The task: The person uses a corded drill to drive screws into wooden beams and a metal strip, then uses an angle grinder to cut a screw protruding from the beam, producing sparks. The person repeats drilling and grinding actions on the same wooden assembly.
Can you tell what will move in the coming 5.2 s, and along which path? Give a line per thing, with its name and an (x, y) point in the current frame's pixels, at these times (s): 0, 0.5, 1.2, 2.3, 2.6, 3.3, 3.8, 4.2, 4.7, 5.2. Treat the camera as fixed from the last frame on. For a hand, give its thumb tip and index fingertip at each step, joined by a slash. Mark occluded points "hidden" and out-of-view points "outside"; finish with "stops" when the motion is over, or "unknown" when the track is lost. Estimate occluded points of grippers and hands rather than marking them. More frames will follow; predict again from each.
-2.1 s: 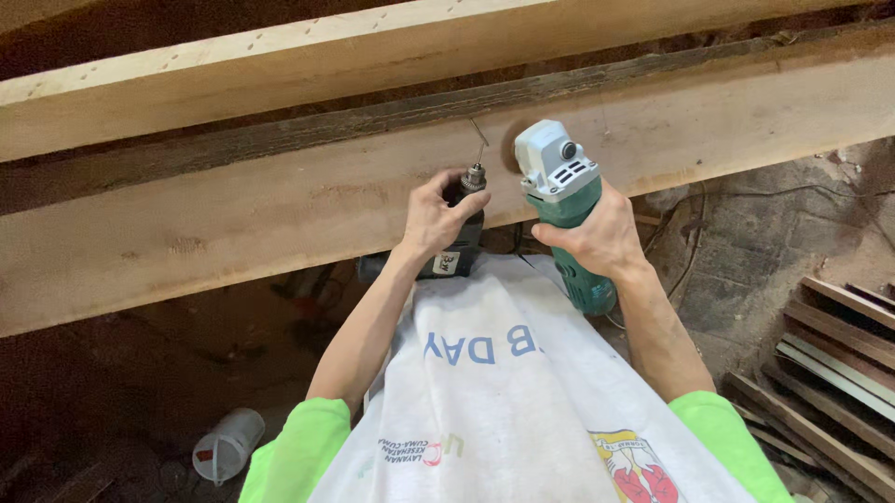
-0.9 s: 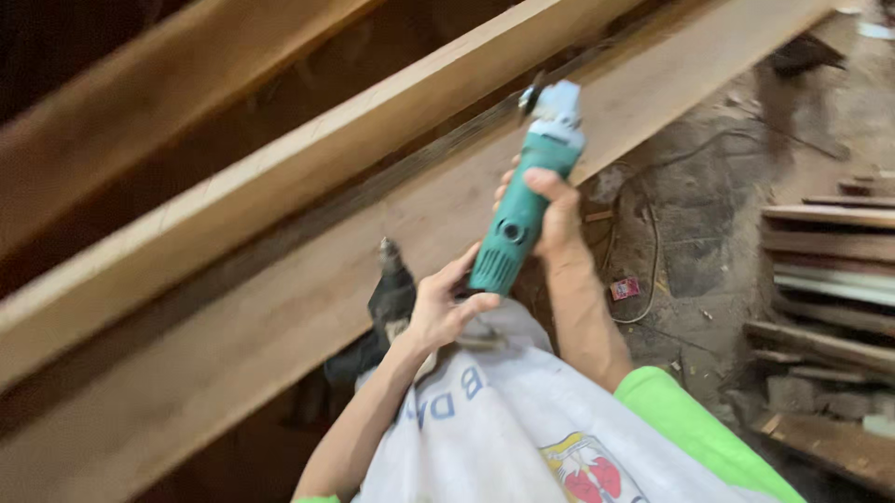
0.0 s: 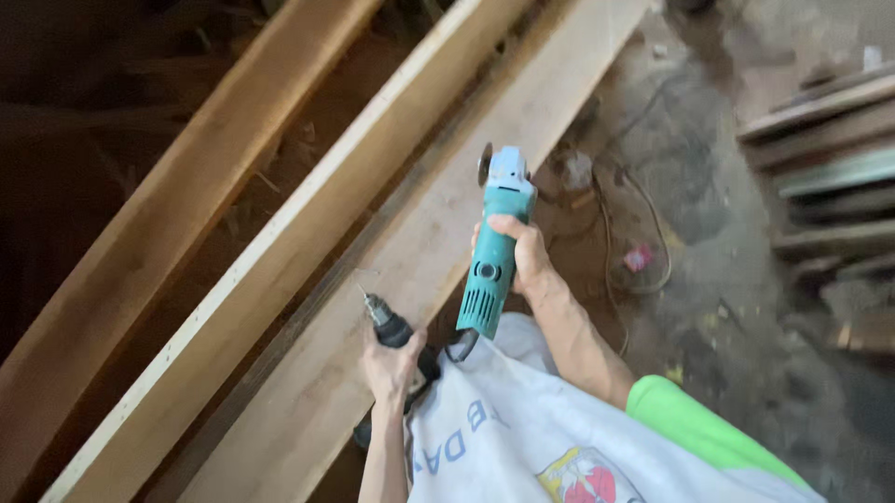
dark grey corded drill: (408, 363) (466, 375) (567, 313) (627, 259) (622, 201) (352, 189) (335, 189) (357, 198) (480, 93) (457, 59)
teal angle grinder: (495, 245) (573, 335) (580, 278) stops
long wooden plank with holes along its edge: (301, 238) (301, 238) (301, 238) (301, 238) (301, 238) (268, 230) (290, 248) (307, 238) (275, 207) (277, 192)
left hand: (420, 327)/(380, 319) (486, 344)/(476, 323) (580, 295)/(566, 297) (619, 228)/(604, 220) (593, 181)/(573, 167) (252, 215)/(225, 207) (283, 234)/(242, 211) (320, 249)/(304, 217) (239, 252)/(244, 213) (247, 227)/(240, 204)
right hand: (494, 217)/(483, 211) (595, 314)/(569, 309) (577, 297)/(595, 277) (627, 306)/(617, 281) (622, 260)/(606, 229) (394, 242)/(379, 219) (361, 232)/(359, 211) (387, 234)/(380, 215) (504, 161)/(497, 115) (487, 107)/(481, 94)

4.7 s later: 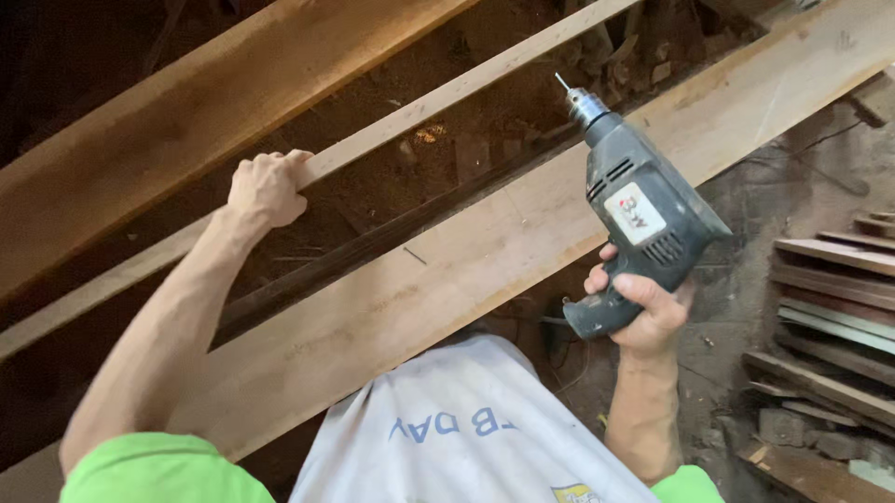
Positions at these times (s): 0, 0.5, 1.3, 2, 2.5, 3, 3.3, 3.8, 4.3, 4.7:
dark grey corded drill: (643, 210) (645, 172) outside outside outside outside outside outside outside outside
long wooden plank with holes along its edge: (336, 156) (346, 140) (462, 67) (462, 64) (464, 63) (465, 62) stops
left hand: (286, 197)/(305, 156) (304, 173)/(305, 143) (459, 76)/(421, 62) (461, 77)/(424, 57) stops
right hand: (625, 283)/(637, 226) (642, 227)/(639, 205) outside outside outside outside outside outside outside outside

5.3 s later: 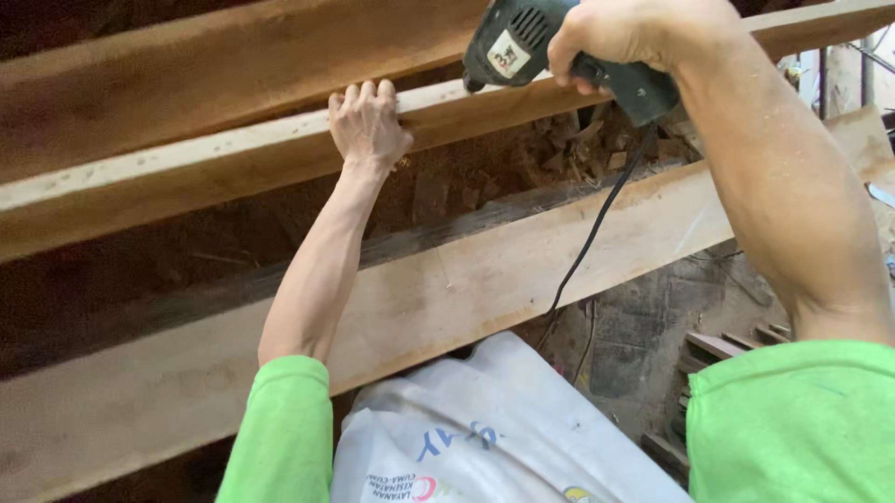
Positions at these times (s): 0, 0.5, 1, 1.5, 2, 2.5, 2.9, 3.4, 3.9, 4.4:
dark grey corded drill: (534, 42) (555, 28) (629, 196) (468, 345) (411, 442) (357, 450) (366, 496) (377, 484) (373, 481) (366, 466)
long wooden plank with holes along its edge: (422, 116) (419, 117) (374, 185) stops
left hand: (400, 126)/(383, 102) (412, 129)/(385, 103) (455, 143)/(428, 118) (424, 272)/(417, 287) (346, 380)/(339, 396) (300, 382)/(288, 396) (297, 449)/(279, 465) (271, 455)/(283, 446) (233, 449)/(278, 418) (250, 424)/(276, 405)
right hand: (557, 76)/(567, 74) (584, 65)/(582, 42) (644, 250)/(615, 201) (502, 409)/(478, 317) (445, 492)/(417, 400) (388, 425)/(366, 430) (395, 485)/(385, 440) (407, 480)/(392, 435) (397, 484)/(388, 441) (397, 466)/(380, 433)

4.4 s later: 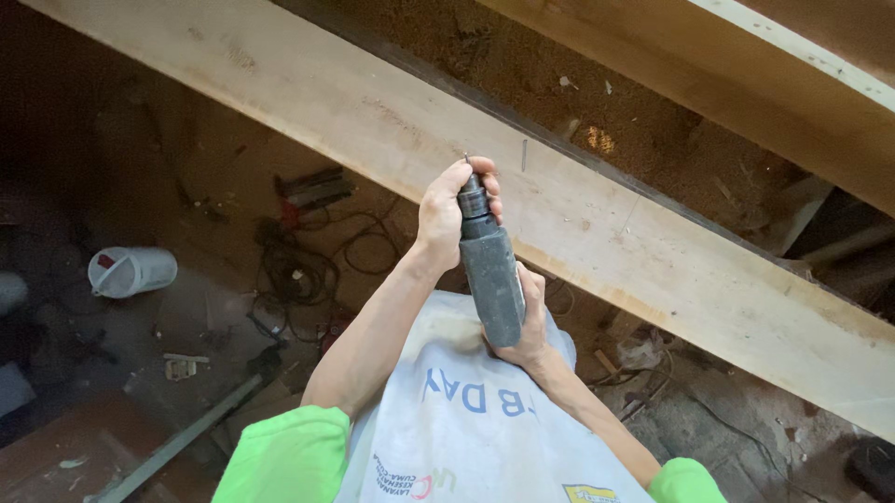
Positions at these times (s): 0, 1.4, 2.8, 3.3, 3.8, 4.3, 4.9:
dark grey corded drill: (491, 277) (490, 280) (495, 286) (493, 274) (490, 270) (492, 255) (472, 220)
left hand: (462, 163)/(487, 168) (465, 158)/(482, 178) (524, 204)/(499, 185) (514, 194)/(491, 174) (497, 189)/(478, 168) (478, 175)/(460, 154) (517, 161)/(498, 147)
right hand: (491, 309)/(520, 265) (479, 315)/(520, 272) (480, 317)/(526, 277) (481, 311)/(524, 266) (482, 305)/(519, 257) (505, 290)/(505, 249) (512, 256)/(504, 247)

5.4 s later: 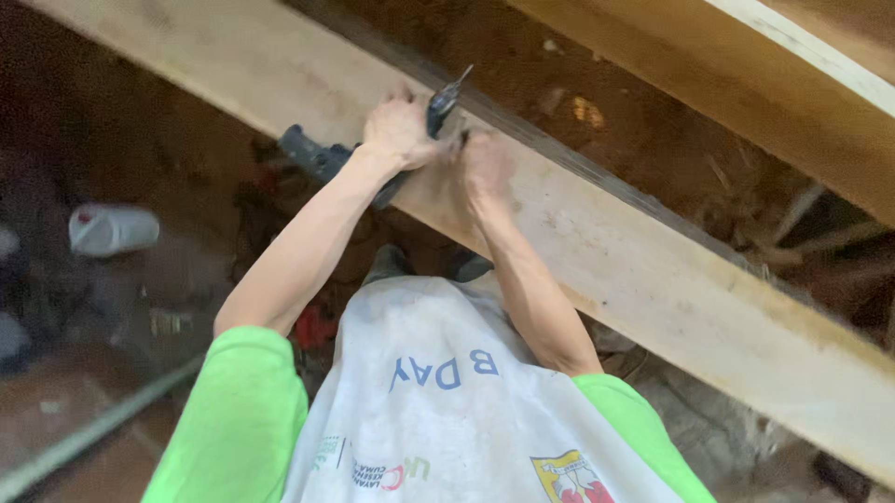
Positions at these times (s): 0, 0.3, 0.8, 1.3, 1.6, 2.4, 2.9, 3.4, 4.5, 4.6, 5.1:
dark grey corded drill: (385, 161) (398, 153) (400, 167) (400, 167) (400, 167) (400, 167) (400, 167) (400, 167) (400, 167) (400, 167) (395, 182)
claw hammer with black handle: hidden hidden (291, 163) (291, 163) (291, 163) (276, 170) (172, 123) (190, 205) (530, 165) (530, 155) (545, 141)
thin metal nail: hidden hidden (318, 198) (170, 243) (226, 212) hidden hidden hidden (483, 81) (484, 82) (479, 92)
left hand: (462, 131)/(424, 105) (443, 130)/(424, 99) (295, 203)/(314, 193) (168, 241)/(183, 240) (222, 213)/(232, 211) (264, 234)/(271, 236) (198, 221)/(204, 222) (238, 166)/(248, 168) (482, 84)/(485, 85) (482, 86)/(484, 86) (474, 106)/(474, 102)
right hand: (458, 142)/(462, 150) (467, 145)/(477, 148) (321, 209)/(330, 203) (211, 225)/(225, 218) (290, 190)/(298, 187) (274, 179)/(282, 176) (170, 166)/(191, 159) (194, 242)/(203, 211) (528, 151)/(538, 139) (528, 140)/(539, 128) (543, 101)/(552, 85)

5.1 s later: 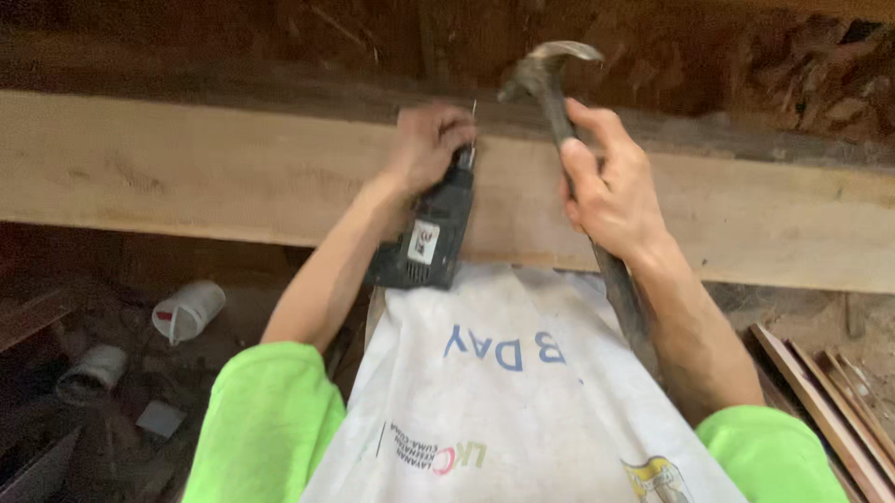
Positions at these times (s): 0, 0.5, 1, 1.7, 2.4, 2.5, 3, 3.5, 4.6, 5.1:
dark grey corded drill: (434, 235) (437, 233) (437, 234) (437, 240) (420, 262) (424, 264) (424, 253) (369, 332) (90, 305) outside
claw hammer with black handle: (576, 161) (572, 174) (556, 164) (609, 143) (626, 223) (626, 226) (626, 237) stops
thin metal nail: (475, 110) (473, 122) (476, 121) (468, 127) (475, 190) (471, 180) (347, 176) (256, 313) hidden hidden
left hand: (475, 121)/(471, 112) (474, 128)/(469, 122) (476, 126)/(473, 120) (469, 137)/(464, 130) (473, 199)/(466, 188) (469, 187)/(462, 180) (352, 184)/(349, 174) (287, 280)/(273, 278) outside/(29, 209) outside/(39, 75)
right hand: (567, 136)/(565, 98) (570, 162)/(571, 131) (553, 161)/(555, 120) (600, 123)/(604, 83) (631, 235)/(640, 218) (610, 228)/(617, 206) (403, 239)/(424, 197) (360, 303)/(360, 241) (185, 322)/(168, 283) (90, 259)/(82, 207)

